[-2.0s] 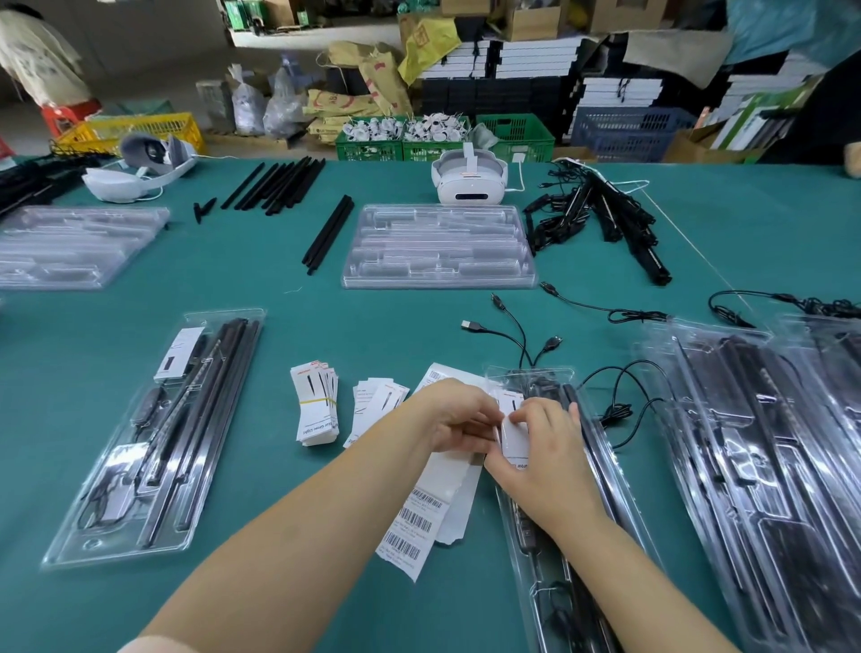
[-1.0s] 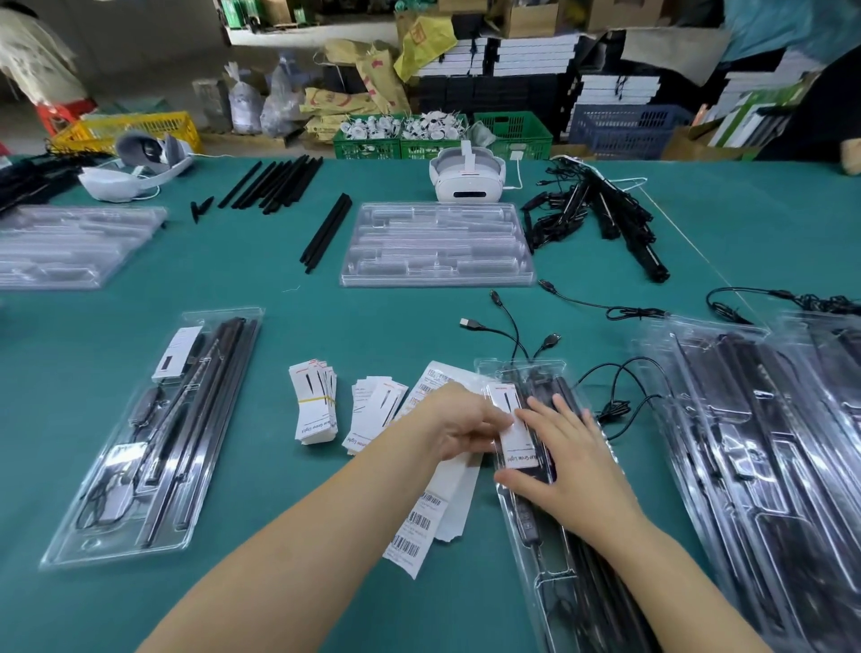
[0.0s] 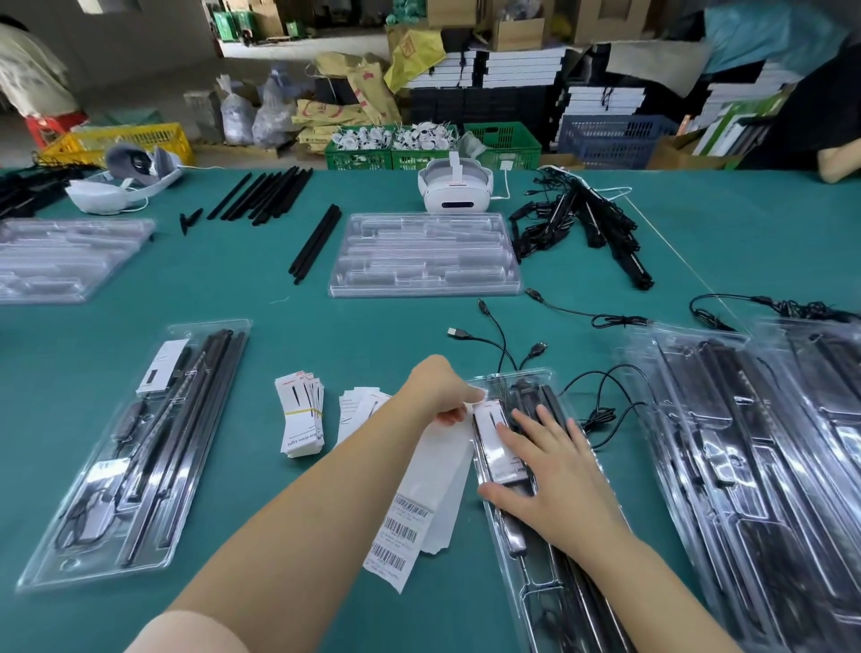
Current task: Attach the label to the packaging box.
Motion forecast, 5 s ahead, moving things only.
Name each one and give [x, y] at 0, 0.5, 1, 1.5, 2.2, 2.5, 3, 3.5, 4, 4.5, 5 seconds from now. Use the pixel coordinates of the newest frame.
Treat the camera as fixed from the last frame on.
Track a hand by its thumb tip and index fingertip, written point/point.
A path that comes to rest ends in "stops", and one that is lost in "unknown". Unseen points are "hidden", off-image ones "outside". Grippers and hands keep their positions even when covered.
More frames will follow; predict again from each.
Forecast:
clear blister pack with black rods and white card: [549, 518] [543, 513] [549, 480] [534, 457] [526, 456] [524, 455] [533, 448] [535, 447] [538, 441] [544, 441] [545, 445]
left hand: [479, 394]/[459, 405] [483, 386]/[469, 394] [468, 342]/[467, 347] [464, 313]/[460, 324] [450, 308]/[446, 315] [448, 304]/[445, 312] [444, 303]/[442, 305] [437, 301]/[443, 301] [468, 273]/[461, 284] [468, 284]/[472, 282] [468, 283]/[473, 283]
right hand: [484, 483]/[494, 418] [482, 479]/[495, 412] [495, 435]/[584, 351] [480, 411]/[564, 324] [468, 412]/[555, 320] [472, 402]/[554, 322] [519, 417]/[522, 406] [521, 333]/[552, 287] [470, 281]/[467, 279] [483, 283]/[482, 281] [486, 284]/[485, 285]

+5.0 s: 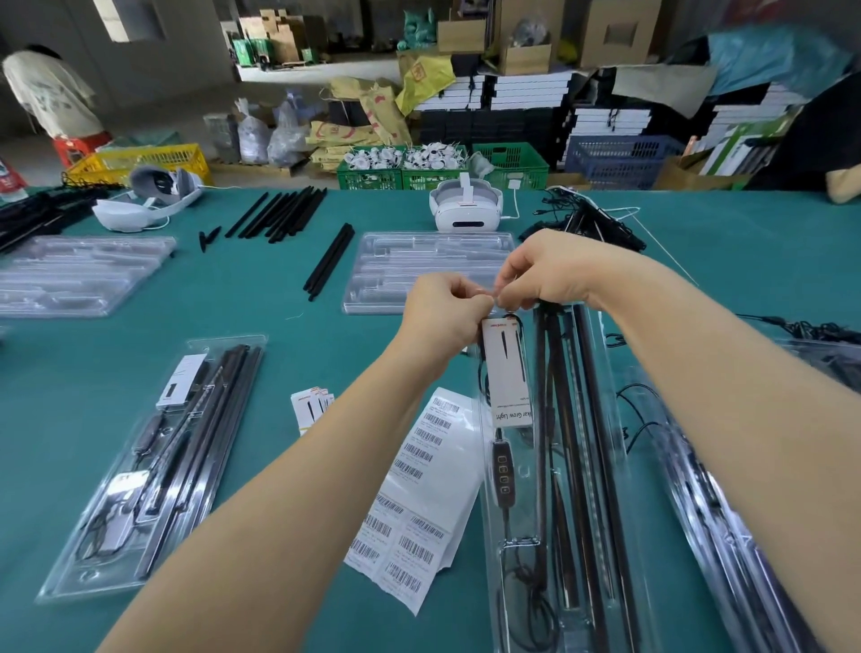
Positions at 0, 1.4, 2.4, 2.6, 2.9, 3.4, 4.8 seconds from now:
clear blister pack with black rods and white card: [558, 464] [550, 473] [540, 423] [534, 448] [564, 472] [578, 489] [566, 492]
barcode label sheet: [420, 495] [420, 495] [420, 495] [420, 495] [420, 495] [440, 506] [429, 486]
barcode sticker: hidden hidden hidden hidden hidden [455, 404] [427, 369]
left hand: [482, 303]/[487, 303] [507, 280]/[492, 280] [479, 348]/[453, 346] [473, 384]/[476, 399] [452, 405]/[421, 379] [445, 416]/[445, 412] [423, 374]/[430, 357]
right hand: [499, 305]/[499, 306] [499, 295]/[503, 296] [549, 368]/[525, 364] [527, 385]/[544, 379] [552, 411]/[572, 391] [566, 425]/[595, 406] [444, 371]/[441, 363]

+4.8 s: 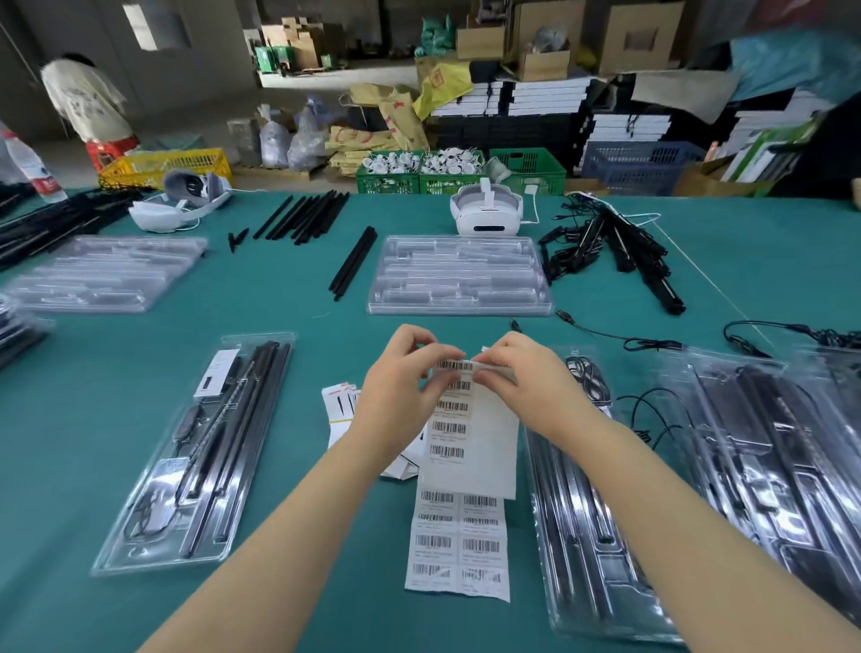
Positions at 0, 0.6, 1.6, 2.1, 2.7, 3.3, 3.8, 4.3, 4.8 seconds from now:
barcode label sheet: [465, 474] [490, 478] [487, 480] [476, 475] stops
barcode sticker: [456, 366] [460, 371] [450, 377] [422, 346] [591, 455] [654, 547] [653, 556] [647, 554] [645, 555]
left hand: [453, 371]/[460, 354] [452, 367]/[453, 358] [446, 373]/[448, 371] [407, 339]/[410, 340] [580, 443]/[571, 441] [649, 534]/[638, 528] [654, 528]/[644, 526] [665, 560]/[623, 485] [663, 520]/[628, 492]
right hand: [473, 369]/[469, 361] [475, 368]/[478, 370] [478, 376]/[468, 372] [497, 379]/[486, 370] [666, 491]/[646, 470] [681, 571]/[669, 511] [661, 569]/[663, 514] [667, 574]/[664, 515] [651, 556]/[657, 515]

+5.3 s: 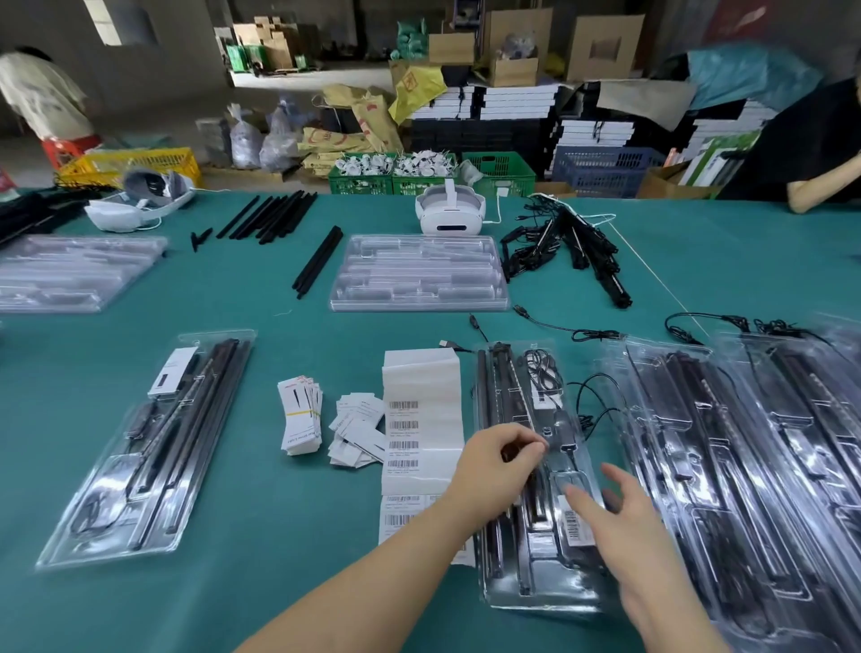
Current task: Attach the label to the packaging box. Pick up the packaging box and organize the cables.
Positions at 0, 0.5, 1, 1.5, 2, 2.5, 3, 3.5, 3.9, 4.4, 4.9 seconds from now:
clear blister pack with black rods and white card: [535, 464] [542, 423] [483, 324] [441, 383] [177, 421] [179, 428] [157, 430] [133, 422] stops
barcode sticker: [576, 522] [589, 474] hidden hidden hidden hidden hidden hidden hidden hidden hidden
clear blister pack with black rods: hidden hidden hidden hidden [680, 465] [680, 465] [680, 465] [680, 465] [680, 465] [691, 474] [657, 439]
bundled black cable: [595, 334] [595, 334] [595, 334] [595, 334] [595, 334] [595, 334] [595, 334] [595, 334] [595, 334] [595, 334] [547, 284]
left hand: [541, 440]/[551, 446] [514, 397]/[472, 362] [488, 414]/[488, 343] [402, 355]/[388, 358] [148, 407]/[130, 409] [130, 416]/[111, 399] [232, 412]/[200, 367] [195, 428]/[186, 382] [324, 397]/[316, 347] [412, 441]/[408, 421] [511, 376]/[521, 383]
right hand: [559, 484]/[598, 456] [586, 460]/[593, 420] [533, 342]/[507, 332] [482, 364]/[456, 346] [529, 452]/[527, 433] [526, 458]/[523, 440] [529, 457]/[524, 442] [527, 454]/[523, 438] [601, 403]/[635, 363] [649, 430]/[651, 395] [598, 391]/[586, 343]

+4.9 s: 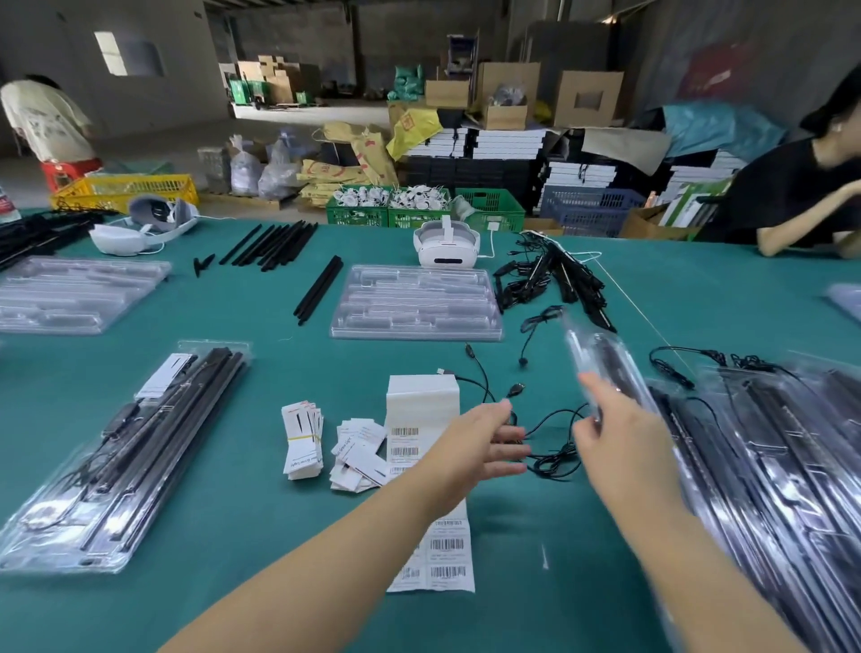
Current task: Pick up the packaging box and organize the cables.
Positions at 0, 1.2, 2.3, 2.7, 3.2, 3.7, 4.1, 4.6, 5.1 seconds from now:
clear blister pack with black rods: [646, 464] [546, 470] [532, 514] [523, 514] [518, 507] stops
bundled black cable: [541, 318] [452, 300] [432, 380] [429, 398] [438, 404] [433, 408] [444, 403] [470, 389] [473, 388]
left hand: [510, 404]/[518, 411] [460, 338]/[452, 314] [373, 376]/[385, 381] [379, 399]/[387, 404] [383, 400]/[391, 400] [372, 394]/[382, 393] [386, 384]/[395, 389] [446, 388]/[453, 382] [448, 394]/[446, 378]
right hand: [591, 420]/[578, 374] [557, 413]/[540, 412] [526, 443]/[566, 425] [519, 450]/[537, 419] [453, 409]/[453, 386] [455, 401]/[453, 401] [436, 409]/[435, 399] [454, 389]/[443, 389] [463, 391]/[448, 390]

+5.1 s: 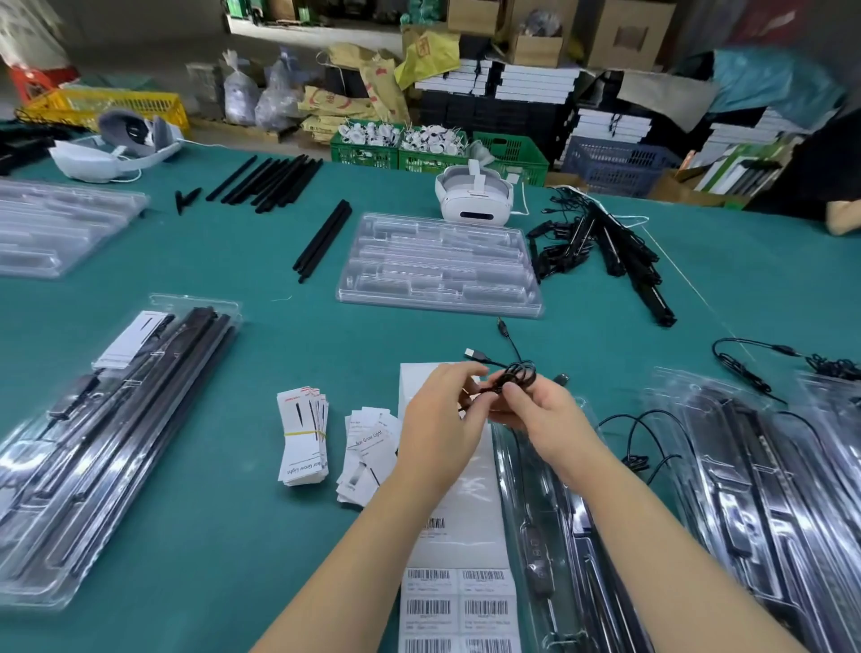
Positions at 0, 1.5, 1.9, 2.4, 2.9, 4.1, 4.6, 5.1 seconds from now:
clear blister pack with black rods: [572, 545] [572, 545] [572, 545] [572, 545] [572, 545] [589, 551] [596, 561] [598, 564]
bundled black cable: [511, 378] [496, 392] [493, 389] [480, 394] [486, 447] [491, 441] [507, 461] [510, 457]
left hand: [489, 392]/[489, 372] [496, 410]/[502, 403] [489, 398]/[494, 387] [482, 406]/[489, 403] [494, 451]/[497, 461] [500, 448]/[508, 450] [506, 453]/[515, 461] [507, 464]/[511, 471]
right hand: [505, 386]/[486, 384] [501, 395]/[498, 413] [499, 422]/[513, 387] [504, 451]/[521, 411] [511, 453]/[521, 414] [504, 416]/[508, 390] [510, 416]/[510, 387] [503, 413]/[507, 378]

